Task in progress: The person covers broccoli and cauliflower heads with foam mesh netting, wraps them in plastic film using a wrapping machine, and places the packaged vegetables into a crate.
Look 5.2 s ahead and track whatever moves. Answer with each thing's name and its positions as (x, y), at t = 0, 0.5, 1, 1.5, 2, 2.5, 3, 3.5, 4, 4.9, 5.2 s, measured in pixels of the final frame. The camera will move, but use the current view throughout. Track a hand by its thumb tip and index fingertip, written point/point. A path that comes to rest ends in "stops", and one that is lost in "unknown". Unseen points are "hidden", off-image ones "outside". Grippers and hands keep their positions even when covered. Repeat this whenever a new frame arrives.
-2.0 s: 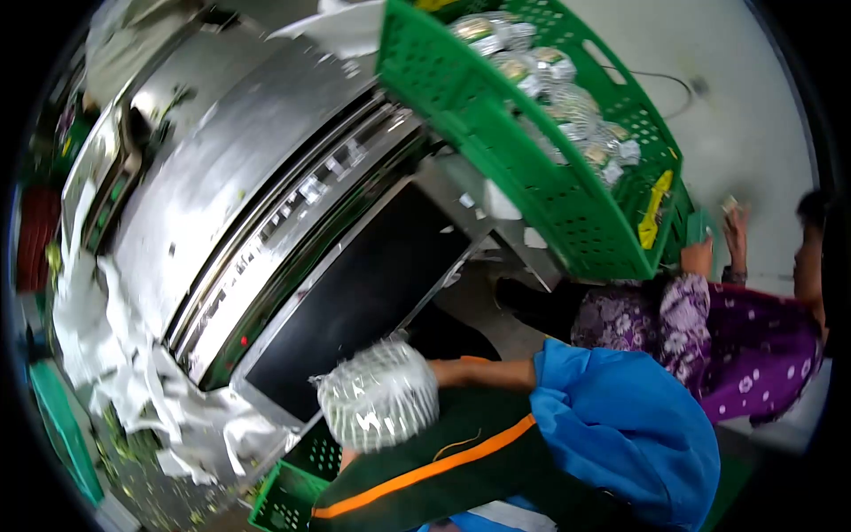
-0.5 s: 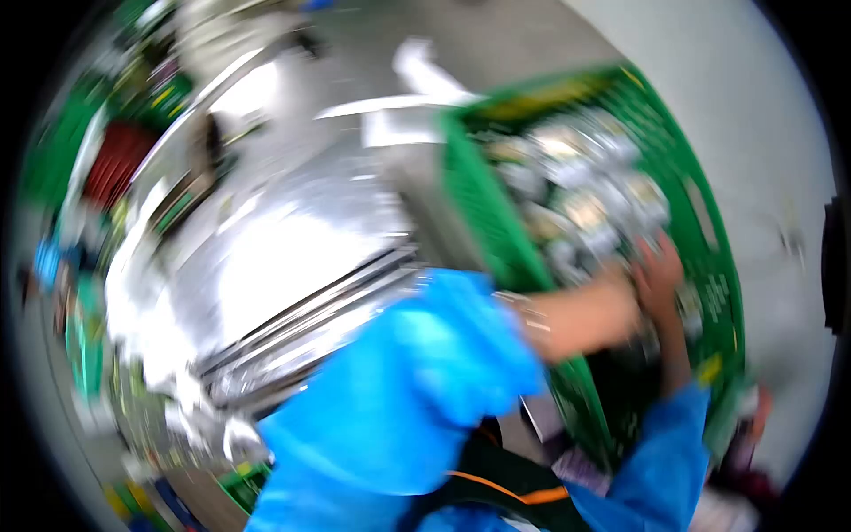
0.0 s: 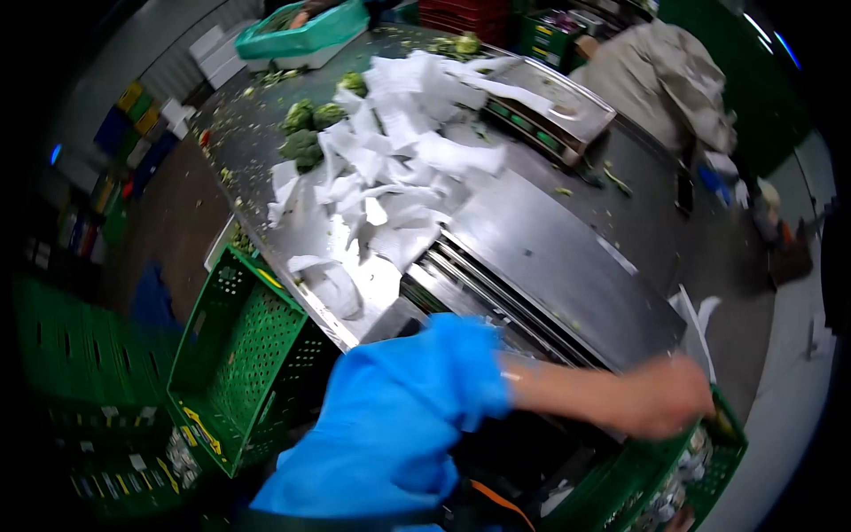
white foam net sleeve: hidden (470, 172) (392, 196) (410, 178) (353, 208) (335, 142) (359, 218) (350, 244) (267, 309) (231, 154) (231, 154)
broccoli head: (302, 149) (302, 149) (302, 149) (302, 149) (302, 149) (302, 149) (311, 201) (302, 216) (245, 194) stops
left hand: (671, 425)/(685, 416) (308, 187)/(309, 174) (298, 162)/(301, 146) (281, 167)/(285, 168) (258, 177)/(274, 175) (275, 139)/(272, 143) (279, 185)/(284, 186) (266, 202)/(282, 207) (206, 205)/(221, 198) (243, 223)/(255, 218) (254, 230)/(260, 202)
right hand: (685, 504)/(687, 499) (459, 178)/(469, 163) (322, 137)/(329, 138) (329, 134)/(323, 137) (277, 143)/(274, 148) (295, 114)/(311, 116) (332, 159)/(332, 181) (337, 177)/(335, 188) (291, 185)/(296, 188) (248, 256)/(238, 231) (266, 205)/(268, 207)

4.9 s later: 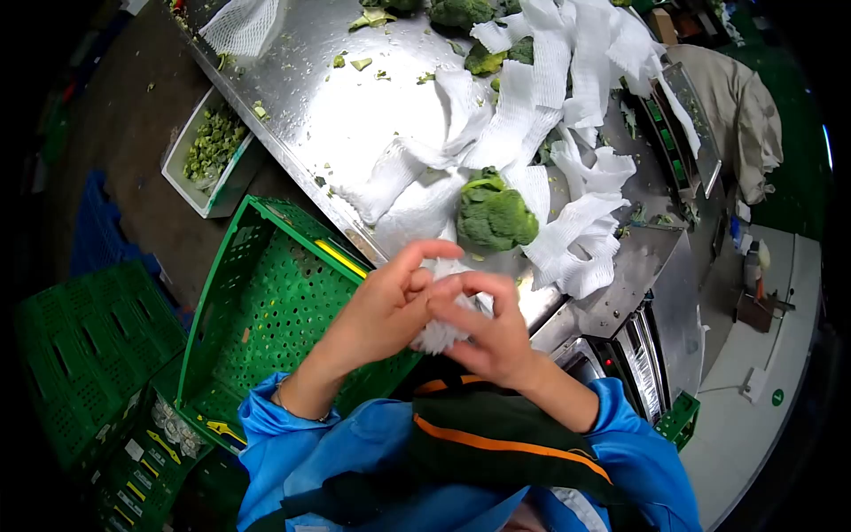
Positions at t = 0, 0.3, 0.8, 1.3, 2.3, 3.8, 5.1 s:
broccoli head: (495, 214) (495, 214) (495, 214) (495, 214) (425, 289) (469, 242) (455, 263)
white foam net sleeve: (445, 309) (526, 348) (549, 343) (531, 326) (455, 295) (472, 258) (452, 274)
left hand: (446, 278)/(444, 245) (509, 318)/(517, 254) (488, 311)/(487, 290) (419, 292)/(440, 289) (397, 247)/(423, 235) (442, 229)/(485, 221) (521, 180)/(525, 157)
right hand: (449, 336)/(438, 298) (546, 275)/(530, 265) (547, 268)/(547, 264) (512, 301)/(490, 302) (521, 237)/(488, 245) (553, 260)/(520, 254) (631, 148)/(640, 140)

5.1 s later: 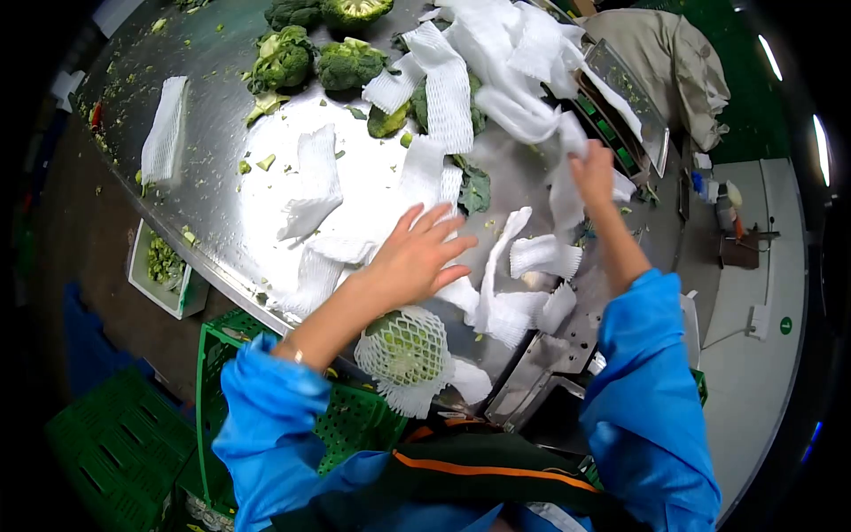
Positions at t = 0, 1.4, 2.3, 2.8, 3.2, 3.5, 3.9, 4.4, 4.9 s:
broccoli head: (445, 104) (445, 104) (445, 104) (445, 104) (457, 163) (460, 218) (426, 288) (453, 259) (336, 314)
white foam net sleeve: (569, 173) (506, 299) (531, 258) (445, 186) (465, 158) (467, 214) (441, 296) (451, 260) (333, 318)
left hand: (444, 260)/(443, 233) (475, 270)/(475, 256) (408, 233)/(429, 237) (400, 199)/(397, 193) (417, 137)/(414, 155) (419, 192)/(417, 211) (373, 220)/(422, 218) (317, 363)/(318, 285) (313, 336)/(281, 305)
right hand: (566, 163)/(574, 149) (529, 245)/(517, 255) (525, 239)/(490, 241) (498, 170)/(484, 149) (510, 140)/(501, 158) (508, 187)/(491, 199) (569, 253)/(518, 239) (515, 253)/(476, 229) (497, 183)/(491, 174)

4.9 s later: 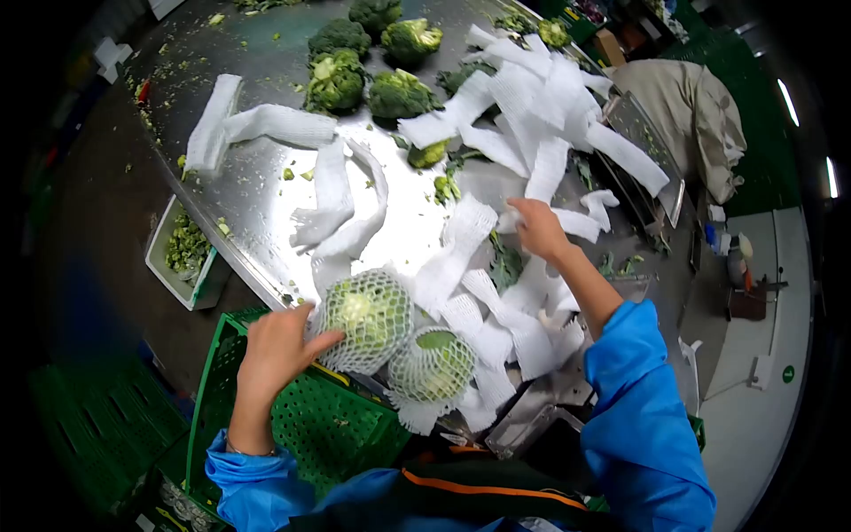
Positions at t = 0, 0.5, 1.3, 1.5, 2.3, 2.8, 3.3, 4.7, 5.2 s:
small broccoli head: (400, 96) (402, 94) (499, 218) (499, 218) (499, 218) (502, 243) (518, 301) (686, 178) (672, 171)
white foam net sleeve: (556, 221) (599, 260) (579, 352) (610, 322) (530, 343) (504, 221) (532, 297) (681, 184) (671, 176)
left hand: (339, 334)/(311, 303) (397, 115)/(402, 68) (527, 280)/(534, 250) (503, 317)/(510, 303) (476, 274)/(494, 273) (464, 189)/(458, 203) (475, 242)/(509, 240) (582, 247)/(609, 243) unknown
right hand: (521, 221)/(516, 213) (618, 194)/(601, 182) (551, 290)/(541, 291) (571, 300)/(557, 295) (559, 318)/(539, 321) (553, 191)/(527, 207) (610, 281)/(585, 277) (693, 180)/(696, 192) unknown

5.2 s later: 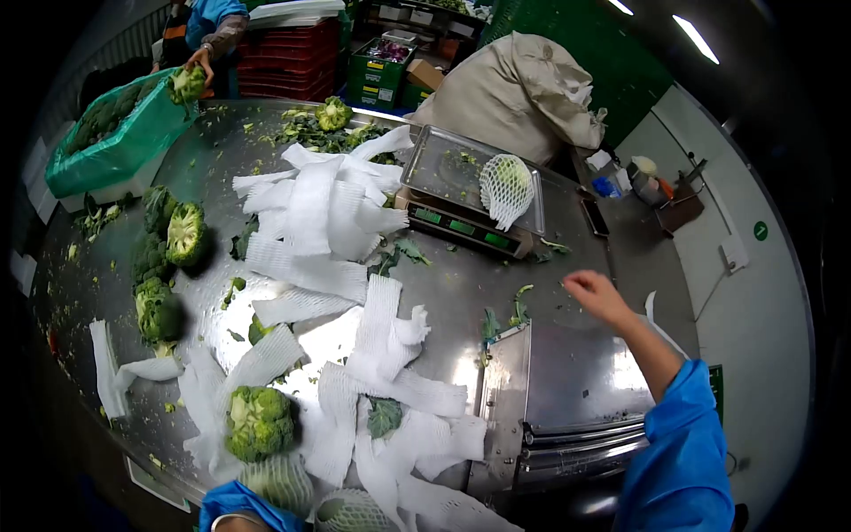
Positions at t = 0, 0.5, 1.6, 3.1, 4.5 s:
small broccoli head: (505, 182) (505, 182) (441, 364) stops
white foam net sleeve: (507, 189) (507, 189) (445, 375) (434, 380) (434, 380)
large broccoli head: (261, 422) (261, 422) (261, 422) (261, 422) (260, 448)
white foam net sleeve: hidden hidden (322, 391) outside (245, 449)

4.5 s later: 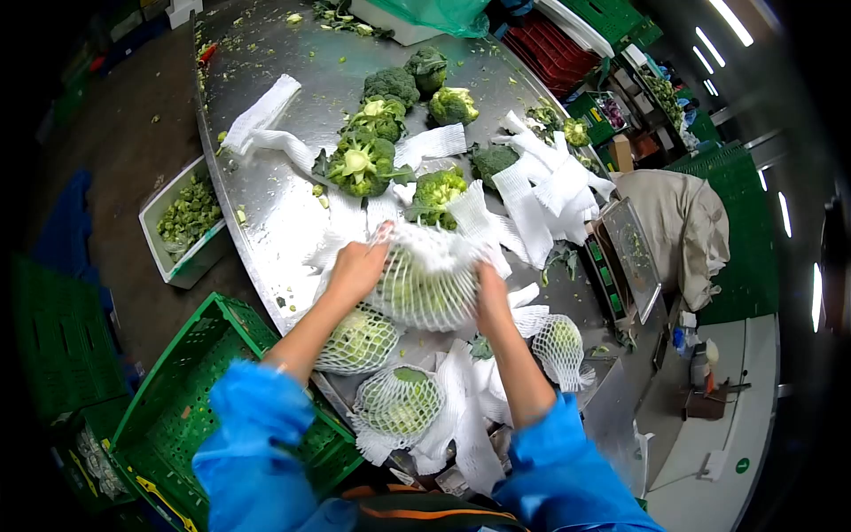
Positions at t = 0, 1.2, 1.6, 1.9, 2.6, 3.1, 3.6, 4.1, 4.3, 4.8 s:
large broccoli head: (425, 283) (520, 353) (482, 317) stops
white foam net sleeve: (428, 273) (519, 353) (484, 317) stops
broccoli head: (440, 197) (440, 197) (440, 197) (440, 197) (440, 197) (452, 207) (463, 243) (472, 382) (555, 419) (498, 397)
white foam net sleeve: hidden (505, 251) (485, 214) (572, 285) (536, 355) (456, 188) (476, 225) (476, 378) (550, 412) (498, 394)
left hand: (387, 239)/(375, 262) (422, 360)/(426, 337) (405, 257)/(397, 217) (503, 283)/(504, 259) (445, 298)/(455, 301) (425, 185)/(405, 194) (416, 179)/(442, 197) (452, 334)/(486, 335) (506, 395)/(504, 374) (395, 187)/(391, 156)
right hand: (485, 262)/(470, 272) (543, 354)/(530, 337) (474, 219)/(488, 206) (581, 241)/(577, 223) (524, 342)/(500, 336) (487, 172)/(487, 190) (556, 209)/(526, 214) (564, 383)/(528, 379) (609, 395)/(575, 386) (455, 270)/(450, 259)

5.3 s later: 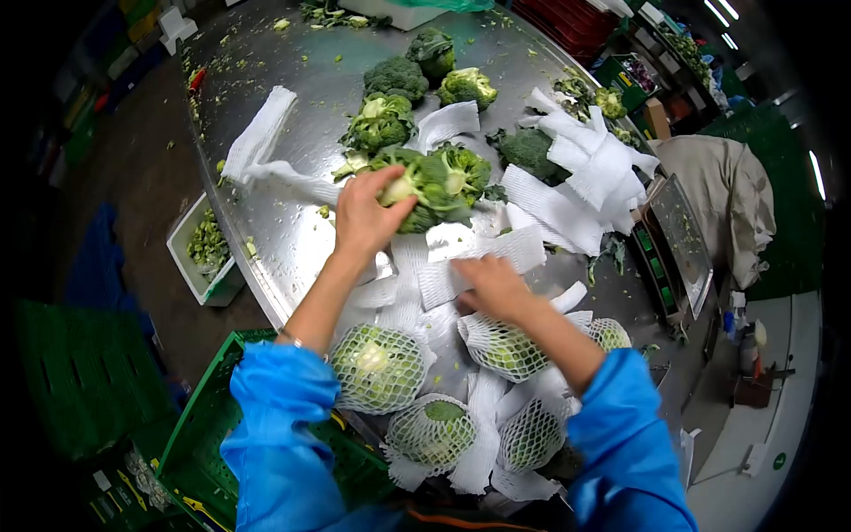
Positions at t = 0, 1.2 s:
leafy broccoli head: (415, 189) (447, 303)
white foam net sleeve: (481, 263) (551, 480)
left hand: (409, 199)/(401, 171) (473, 427)/(506, 424)
right hand: (470, 282)/(468, 271) (587, 439)/(559, 418)

